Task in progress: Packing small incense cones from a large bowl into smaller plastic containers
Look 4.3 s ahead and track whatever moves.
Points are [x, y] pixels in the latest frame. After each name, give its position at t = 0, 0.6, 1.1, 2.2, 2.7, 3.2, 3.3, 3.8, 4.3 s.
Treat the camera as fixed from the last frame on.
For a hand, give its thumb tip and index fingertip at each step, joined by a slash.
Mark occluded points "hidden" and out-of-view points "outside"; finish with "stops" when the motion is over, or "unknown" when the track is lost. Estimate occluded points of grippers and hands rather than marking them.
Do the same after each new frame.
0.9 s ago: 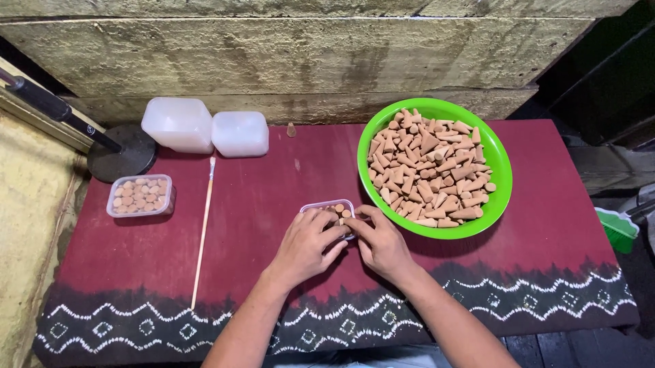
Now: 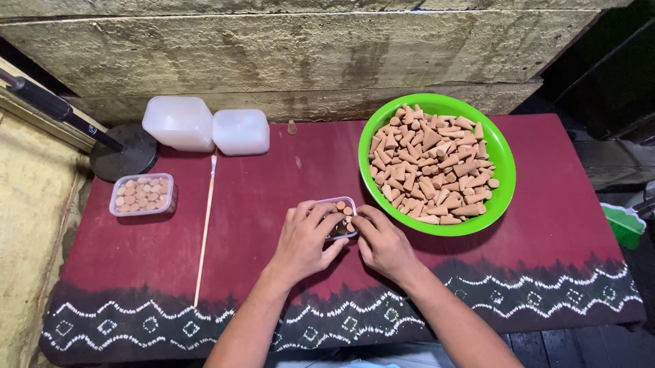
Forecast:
clear plastic container partly filled with cones: [330, 219] [332, 220] [329, 218] [310, 219] stops
left hand: [344, 241]/[343, 219] [330, 257]/[328, 192] [317, 248]/[311, 187] [275, 235]/[273, 188] [364, 179]/[366, 164] [407, 145]/[406, 124] [409, 151]/[411, 126] [412, 152]/[412, 134] [413, 152]/[411, 133]
right hand: [361, 231]/[350, 220] [364, 236]/[359, 197] [351, 239]/[354, 189] [361, 246]/[360, 203] [480, 153]/[488, 132] [403, 170]/[404, 159] [420, 169]/[409, 157] [475, 134]/[473, 116] [481, 137]/[481, 133]

